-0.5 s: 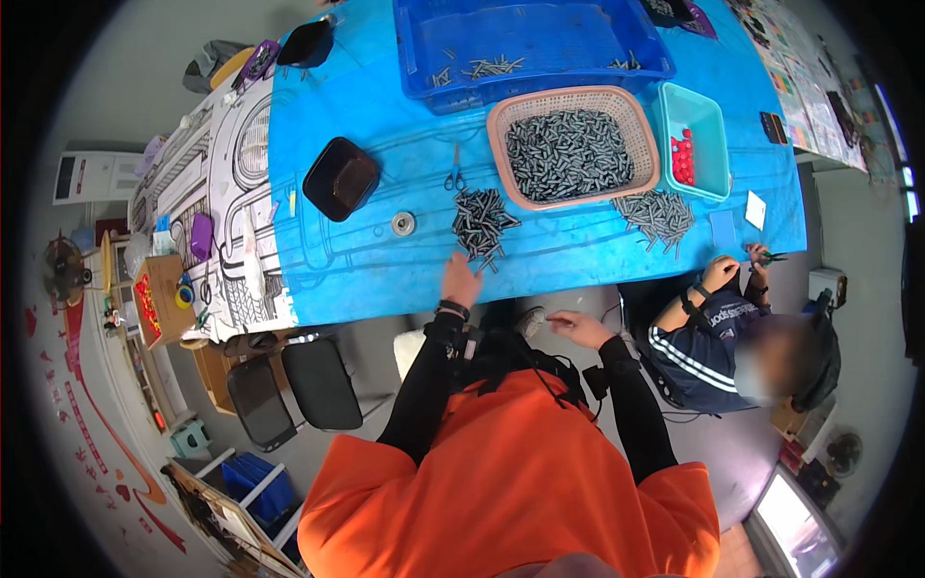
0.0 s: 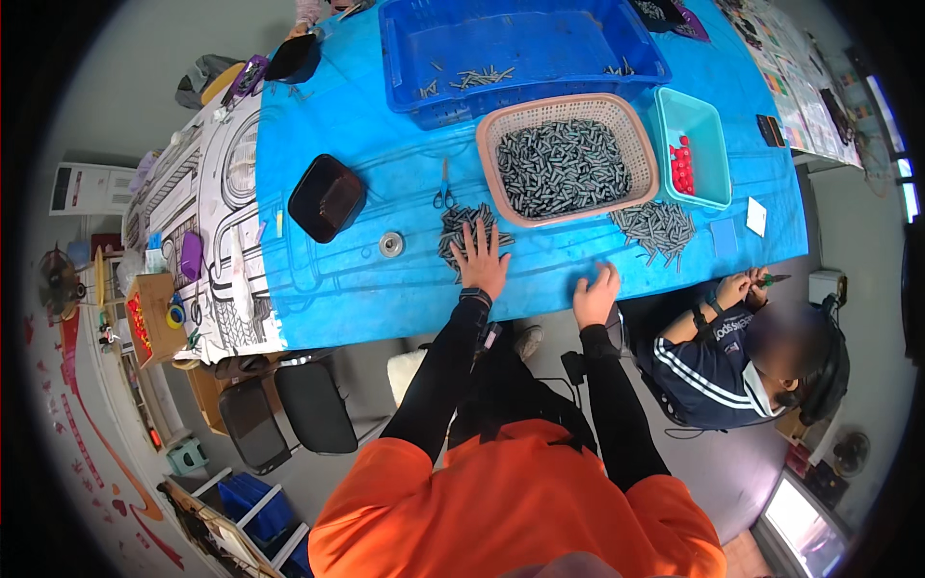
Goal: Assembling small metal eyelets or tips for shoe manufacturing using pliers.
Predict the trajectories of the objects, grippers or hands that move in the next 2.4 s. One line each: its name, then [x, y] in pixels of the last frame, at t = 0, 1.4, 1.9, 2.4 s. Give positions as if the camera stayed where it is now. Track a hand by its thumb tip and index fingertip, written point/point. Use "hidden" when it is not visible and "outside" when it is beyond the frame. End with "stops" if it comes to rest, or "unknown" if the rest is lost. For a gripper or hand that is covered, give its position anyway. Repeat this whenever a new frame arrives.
left hand: [510, 253]/[497, 223] [475, 82]/[434, 82] [493, 122]/[467, 115] [469, 109]/[456, 99]

